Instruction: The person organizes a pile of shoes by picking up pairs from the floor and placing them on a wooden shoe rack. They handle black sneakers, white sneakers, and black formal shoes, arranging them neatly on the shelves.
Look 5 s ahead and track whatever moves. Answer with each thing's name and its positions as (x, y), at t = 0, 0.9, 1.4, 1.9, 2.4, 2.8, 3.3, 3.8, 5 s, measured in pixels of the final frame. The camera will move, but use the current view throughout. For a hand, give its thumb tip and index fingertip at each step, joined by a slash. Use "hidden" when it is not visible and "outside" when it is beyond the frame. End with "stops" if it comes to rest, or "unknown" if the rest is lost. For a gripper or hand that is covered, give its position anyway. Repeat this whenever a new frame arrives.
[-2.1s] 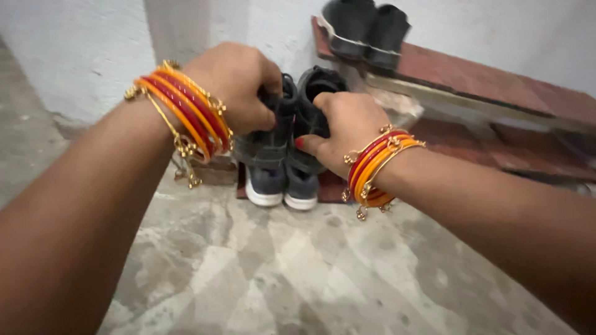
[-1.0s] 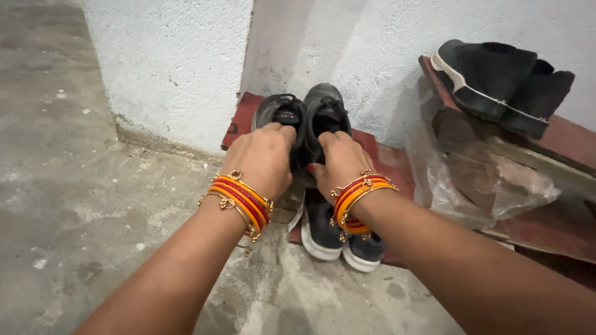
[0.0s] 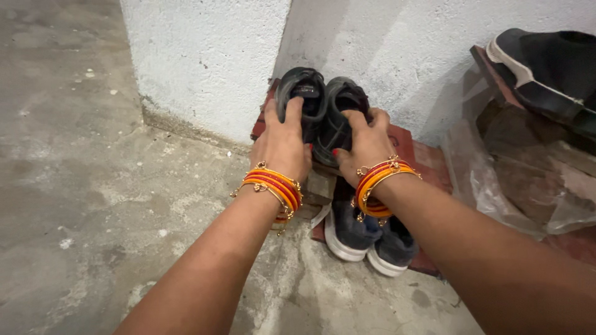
black lace-up shoe: (301, 100) (295, 88) (292, 92) (300, 90) (297, 88) stops
black lace-up shoe: (341, 116) (322, 117) (322, 116) (332, 114) (331, 110) (336, 108) stops
left hand: (305, 153)/(296, 98) (284, 142)/(270, 82) (289, 139)/(264, 92) (328, 163)/(294, 90) (329, 159)/(301, 92) (328, 153)/(305, 91) (359, 148)/(338, 84) (439, 134)/(428, 47) outside
right hand: (340, 156)/(346, 111) (325, 149)/(330, 118) (324, 154)/(327, 112) (331, 146)/(342, 108) (328, 158)/(361, 101) (331, 165)/(353, 102) (373, 142)/(384, 98) (466, 130)/(488, 81) outside

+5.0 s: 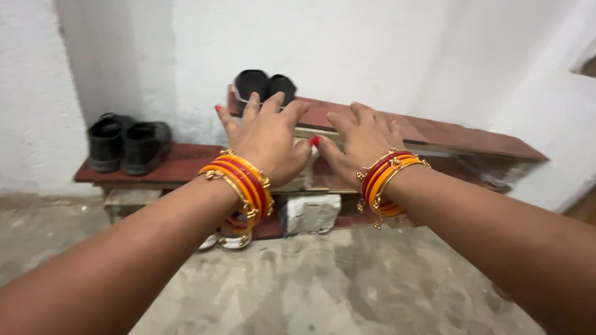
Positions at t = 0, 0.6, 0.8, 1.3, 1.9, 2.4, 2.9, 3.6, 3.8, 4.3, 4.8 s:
left hand: (307, 146)/(302, 106) (430, 173)/(433, 128) (475, 196)/(478, 152) outside outside outside outside outside outside outside outside
right hand: (319, 144)/(333, 116) (454, 157)/(463, 129) (500, 170)/(508, 144) outside outside outside outside outside outside outside outside

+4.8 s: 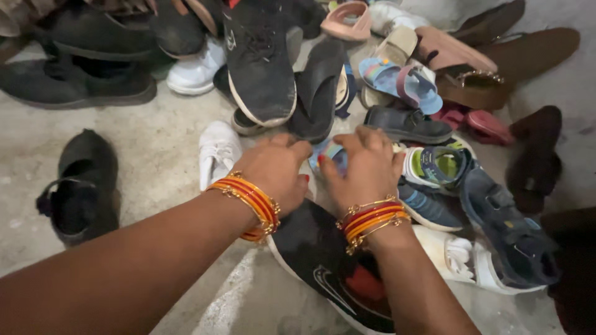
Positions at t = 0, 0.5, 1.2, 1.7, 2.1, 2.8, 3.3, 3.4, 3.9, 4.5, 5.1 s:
small black Mary Jane shoe: (84, 186) (84, 186) (84, 186) (84, 186) (84, 186) (84, 186) (84, 186) (84, 186) (84, 186) (70, 198) (68, 205)
small black Mary Jane shoe: (408, 125) (408, 125) (408, 125) (398, 136) (365, 139) outside hidden hidden outside outside outside
left hand: (302, 183)/(306, 151) (330, 184)/(333, 158) (322, 174)/(325, 147) (304, 187)/(303, 160) (282, 198)/(284, 167) (130, 245)/(134, 210) outside outside outside outside outside
right hand: (323, 164)/(337, 140) (340, 166)/(361, 143) (345, 138)/(372, 102) (347, 137)/(364, 112) (342, 156)/(356, 138) (188, 166)/(214, 145) outside/(20, 217) (2, 253)/(12, 214) (66, 276)/(65, 246) (63, 290)/(58, 257) (53, 270)/(58, 256)

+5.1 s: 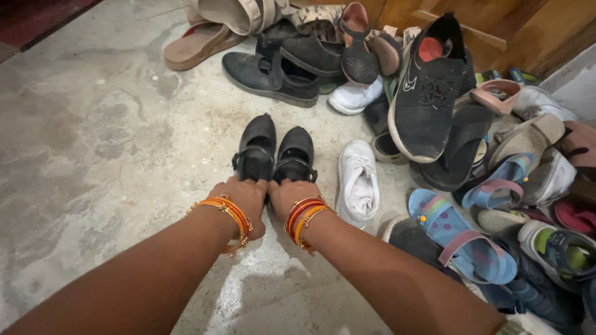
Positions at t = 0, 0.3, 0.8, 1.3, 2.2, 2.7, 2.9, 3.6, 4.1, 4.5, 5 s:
small black Mary Jane shoe: (255, 154) (256, 159) (256, 157) (252, 155) (238, 162) (221, 159) (201, 132) outside outside hidden hidden
small black Mary Jane shoe: (294, 160) (297, 159) (299, 159) (296, 158) (277, 158) (252, 156) (218, 135) hidden hidden hidden hidden
left hand: (252, 224)/(256, 192) (253, 221)/(254, 202) (259, 208)/(264, 201) (258, 210)/(254, 190) (239, 209)/(243, 197) (207, 231)/(212, 204) (175, 213)/(187, 177) outside unknown
right hand: (278, 197)/(277, 188) (282, 203)/(281, 189) (277, 202)/(277, 187) (280, 196)/(279, 186) (270, 208)/(265, 190) (249, 228)/(244, 188) (226, 208)/(216, 163) outside unknown

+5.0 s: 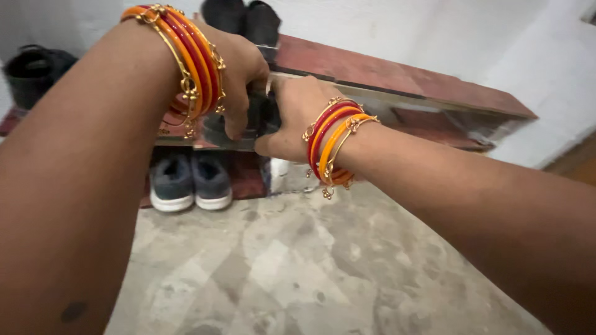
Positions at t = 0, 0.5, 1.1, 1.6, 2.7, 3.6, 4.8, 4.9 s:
small black Mary Jane shoe: (233, 119) (165, 121) (142, 114) (130, 95) (137, 101) (131, 92) stops
small black Mary Jane shoe: (267, 112) (191, 113) (158, 103) (158, 97) (164, 103) (159, 98) stops
left hand: (229, 139)/(249, 108) (143, 133)/(164, 107) (106, 130)/(126, 108) (128, 131)/(133, 109) (144, 130)/(129, 88) (110, 89)/(58, 73) (107, 92)/(52, 68) (109, 85)/(54, 62)
right hand: (262, 148)/(268, 98) (182, 142)/(197, 100) (153, 135)/(157, 97) (153, 137)/(148, 105) (158, 128)/(161, 92) (147, 122)/(166, 83) (145, 118)/(160, 89) (146, 121)/(169, 84)

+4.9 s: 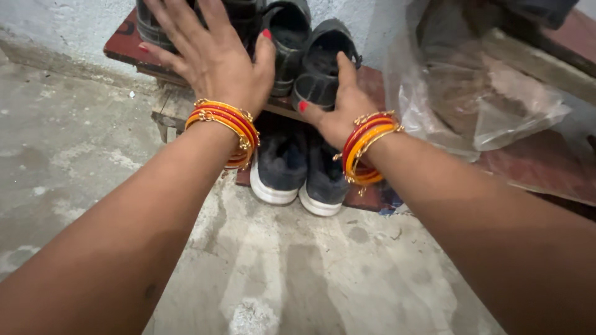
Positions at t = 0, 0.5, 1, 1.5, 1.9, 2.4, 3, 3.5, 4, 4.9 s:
small black Mary Jane shoe: (323, 67) (335, 74) (335, 74) (335, 74) (335, 74) hidden hidden hidden hidden hidden
left hand: (264, 34)/outside (314, 102)/(311, 43) (455, 114)/(453, 64) outside unknown
right hand: (302, 107)/(348, 50) (346, 131)/(354, 77) (483, 129)/(475, 55) outside unknown

